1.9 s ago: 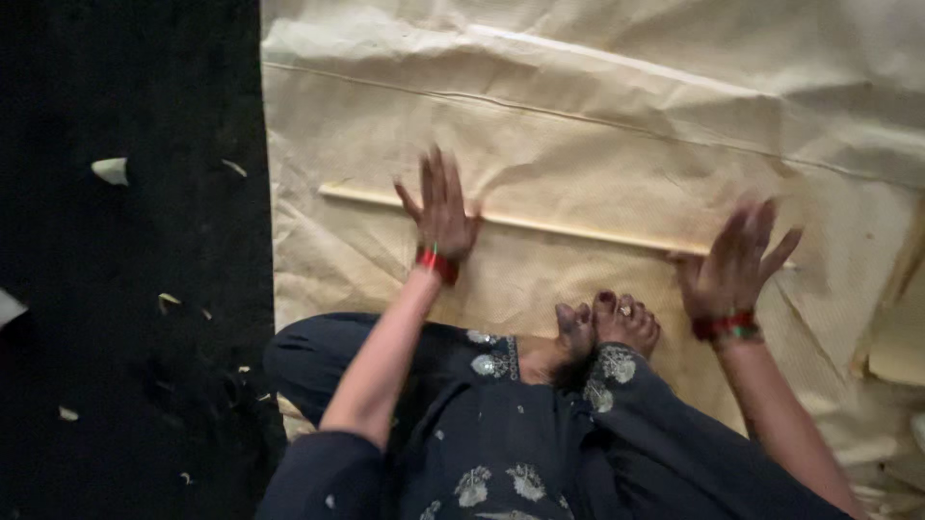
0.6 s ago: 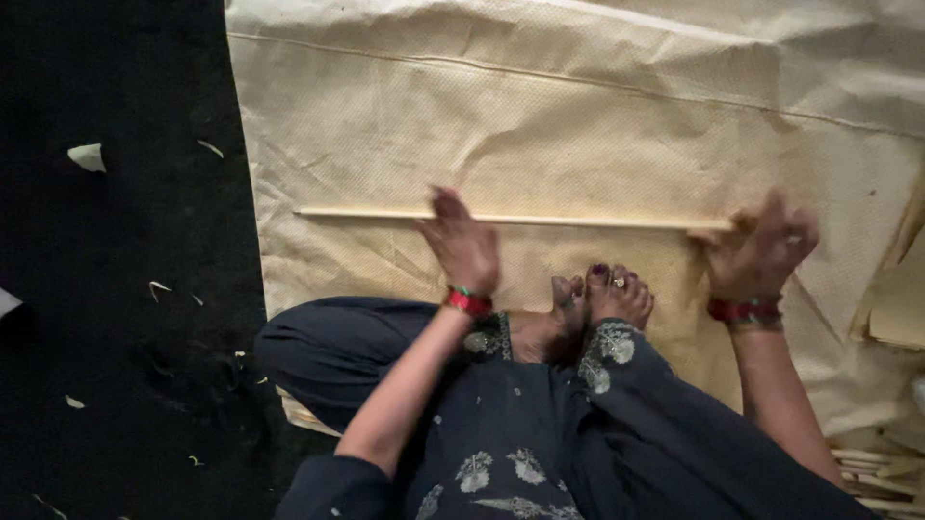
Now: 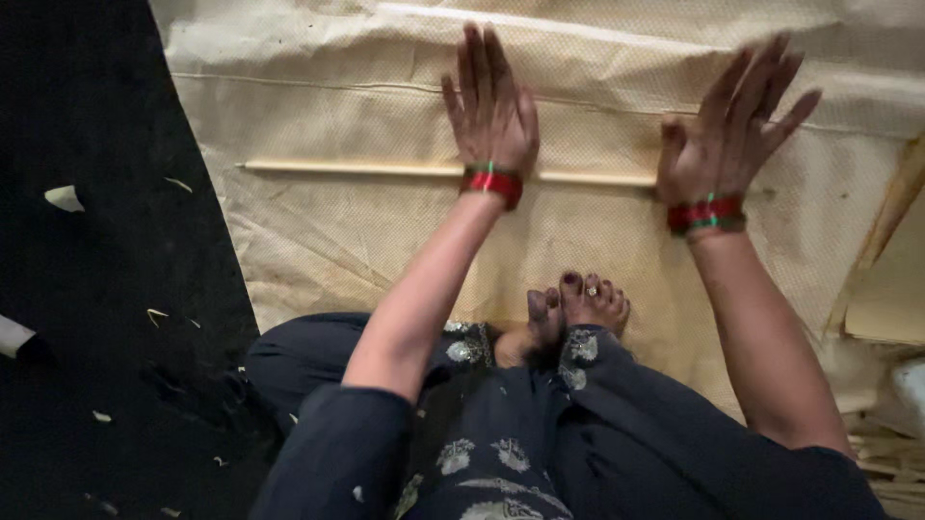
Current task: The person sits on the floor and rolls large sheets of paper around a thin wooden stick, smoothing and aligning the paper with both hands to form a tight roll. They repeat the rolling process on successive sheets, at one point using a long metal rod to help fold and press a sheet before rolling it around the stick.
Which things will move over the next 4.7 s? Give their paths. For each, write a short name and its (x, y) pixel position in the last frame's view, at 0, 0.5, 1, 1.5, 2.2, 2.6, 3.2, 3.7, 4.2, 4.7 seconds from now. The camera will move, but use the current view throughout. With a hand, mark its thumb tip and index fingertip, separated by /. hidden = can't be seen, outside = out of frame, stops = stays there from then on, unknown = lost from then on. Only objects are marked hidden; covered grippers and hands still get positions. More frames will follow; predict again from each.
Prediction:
rolled paper tube: (503, 176) (519, 235) (538, 200) (537, 211) (539, 165) (542, 208) (517, 218) (520, 231) (489, 206) (497, 211)
left hand: (519, 95)/(483, 45) (462, 243)/(433, 233) (401, 167)/(352, 141) (412, 228)/(367, 192) (349, 71)/(294, 29) (381, 212)/(352, 203) (302, 169)/(247, 148) (346, 221)/(296, 202) (365, 162)/(316, 133) (399, 205)/(354, 169)
right hand: (670, 121)/(753, 52) (634, 259)/(684, 212) (649, 143)/(702, 78) (640, 206)/(706, 151) (676, 114)/(769, 44) (671, 226)/(748, 172) (685, 145)/(746, 85) (662, 232)/(730, 184) (598, 166)/(660, 109) (592, 210)/(648, 163)

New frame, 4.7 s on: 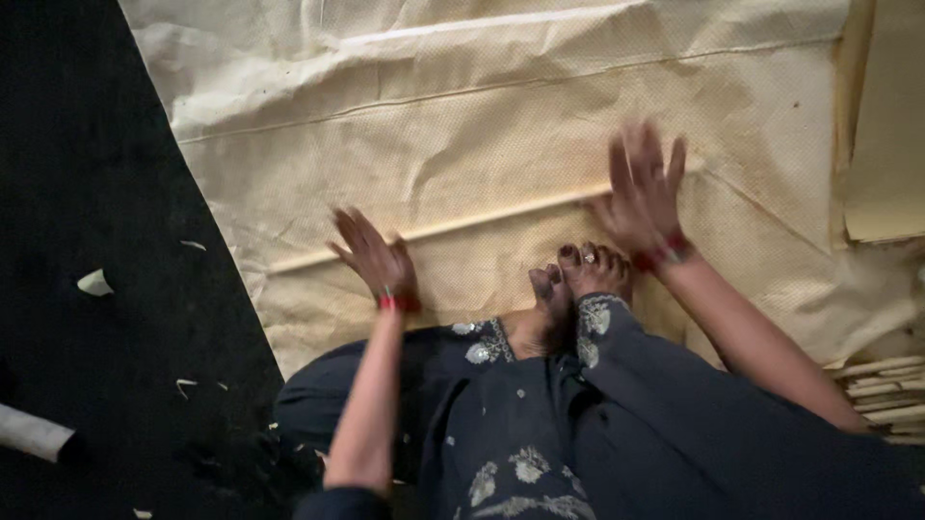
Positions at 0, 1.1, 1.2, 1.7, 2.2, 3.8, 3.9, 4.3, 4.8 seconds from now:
rolled paper tube: (488, 218) (519, 181) (521, 204) (510, 198) (493, 215) hidden (232, 368) (421, 240) (802, 310)
left hand: (397, 234)/(351, 210) (411, 182)/(355, 157) (447, 223)/(398, 202) (515, 145)/(471, 110) (560, 217)/(531, 190) (366, 369)/(353, 369) (363, 354)/(352, 352) (367, 262)/(365, 253) (572, 212)/(589, 181)
right hand: (578, 199)/(616, 138) (590, 176)/(638, 100) (637, 190)/(675, 136) (627, 147)/(675, 79) (659, 203)/(708, 154) unknown

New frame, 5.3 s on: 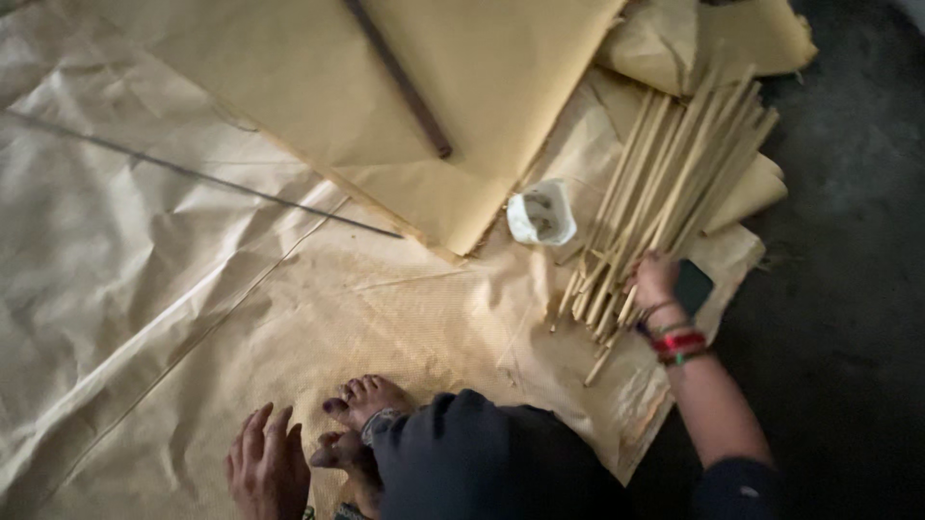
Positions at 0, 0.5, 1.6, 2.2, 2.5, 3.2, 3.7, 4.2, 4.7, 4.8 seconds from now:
thin metal rod: (202, 175) (202, 175) (202, 175) (202, 175) (202, 175) (208, 171) (8, 271) (222, 439) (274, 452) (280, 452)
large tan paper sheet: (390, 72) (390, 72) outside (136, 260) (2, 408) outside outside outside outside outside
dark wooden bar: (393, 69) (393, 69) outside outside (367, 114) stops
left hand: (297, 426)/(287, 408) (331, 372)/(323, 356) (380, 170)/(385, 185) (69, 518)/(96, 515) outside (284, 446)/(276, 436) outside outside outside outside
right hand: (644, 248)/(638, 248) (421, 224)/(423, 208) (448, 113)/(454, 80) (436, 95)/(456, 70) (389, 202)/(380, 175) (380, 190)/(379, 173) (266, 137)/(240, 91) (330, 272)/(280, 248) (383, 295)/(348, 290) (388, 297)/(356, 289)

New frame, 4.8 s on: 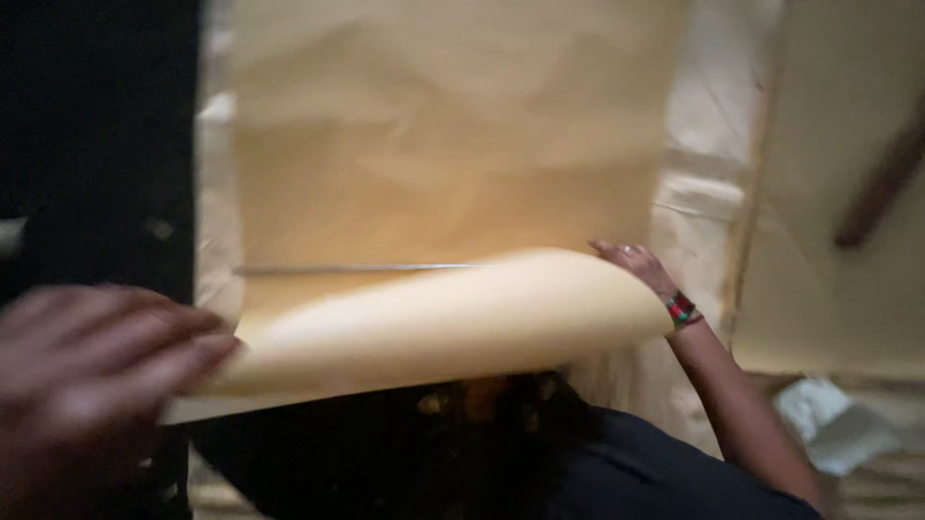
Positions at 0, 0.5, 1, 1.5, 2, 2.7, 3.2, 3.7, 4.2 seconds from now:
thin metal rod: (426, 267) (633, 279) (450, 282) (458, 267) (462, 271) (455, 272) (481, 234) (466, 246) (459, 247)
large tan paper sheet: (448, 231) (424, 141) (463, 103) (466, 103) (471, 108) (468, 113) (473, 73) (472, 105) (465, 108)
left hand: (192, 381)/(209, 353) (302, 7)/outside outside (395, 259)/(391, 227) (407, 284)/(415, 258) (371, 267)/(355, 256) (352, 232)/(337, 223) (424, 242)/(418, 237) (445, 245)/(431, 232)
right hand: (601, 275)/(593, 244) (671, 324)/(693, 312) (545, 318)/(552, 281) (539, 295)/(551, 258) (553, 316)/(563, 287) (534, 285)/(548, 283) (599, 246)/(622, 241) (486, 241)/(491, 240) (493, 246)/(497, 243)

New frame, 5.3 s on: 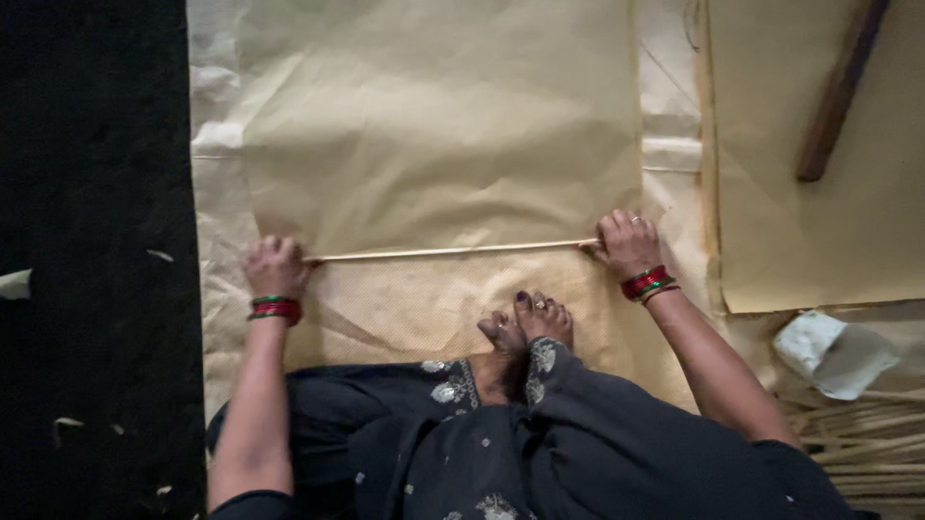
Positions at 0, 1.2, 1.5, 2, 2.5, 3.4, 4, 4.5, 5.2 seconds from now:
thin metal rod: (455, 250) (470, 250) (467, 248) (460, 241) (469, 229) (467, 243) (462, 270) (449, 286) (481, 285)
large tan paper sheet: (441, 123) (462, 141) (461, 140) (457, 150) (470, 155) (455, 150) (456, 145) (426, 170) (478, 183)
left hand: (333, 259)/(310, 251) (345, 260)/(334, 255) (335, 255)/(326, 247) (361, 242)/(311, 231) (374, 212)/(338, 197) (445, 249)/(434, 242) (454, 266)/(449, 257) (448, 292)/(435, 286) (472, 277)/(463, 270)
right hand: (571, 247)/(593, 235) (579, 251)/(589, 245) (586, 251)/(589, 234) (552, 251)/(595, 215) (549, 200)/(598, 169) (499, 178)/(532, 134) (576, 223)/(580, 167) (482, 240)/(506, 197) (497, 262)/(522, 228)

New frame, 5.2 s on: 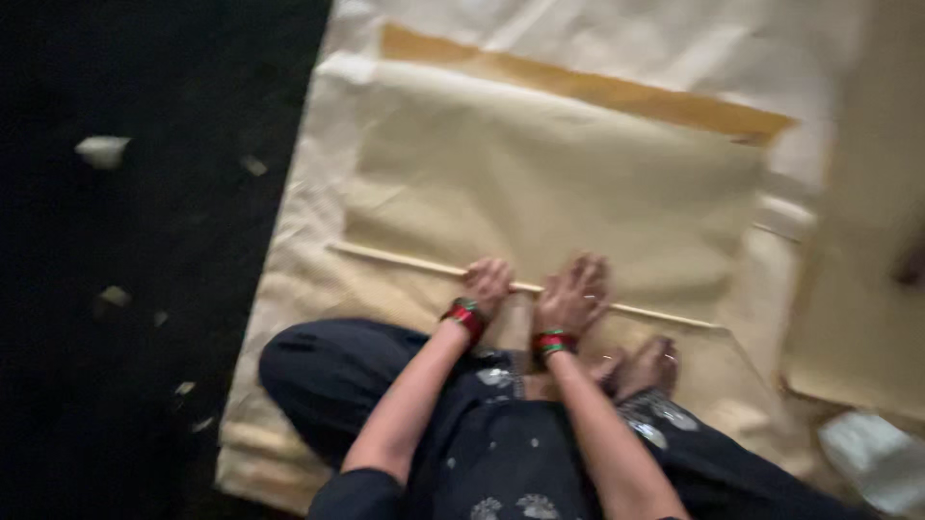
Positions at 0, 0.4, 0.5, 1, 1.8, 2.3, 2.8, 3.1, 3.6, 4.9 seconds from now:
thin metal rod: (528, 287) (545, 249) (547, 239) (515, 285) (511, 288) (529, 256) (533, 258) (526, 271) (530, 256) (515, 295)
large tan paper sheet: (556, 188) (568, 169) (569, 160) (528, 209) (523, 240) (538, 228) (541, 243) (534, 261) (530, 256) (518, 294)
left hand: (520, 277)/(514, 267) (533, 246)/(524, 232) (532, 234)/(525, 222) (510, 290)/(502, 280) (517, 294)/(509, 282) (524, 257)/(526, 248) (531, 254)/(531, 240) (524, 262)/(525, 247) (535, 214)/(523, 172) (505, 289)/(495, 276)
right hand: (550, 270)/(586, 244) (578, 187)/(617, 158) (583, 174)/(622, 144) (564, 258)/(605, 232) (558, 246)/(597, 217) (554, 229)/(596, 199) (555, 201)/(596, 169) (558, 230)/(603, 207) (545, 230)/(588, 202) (537, 261)/(575, 236)

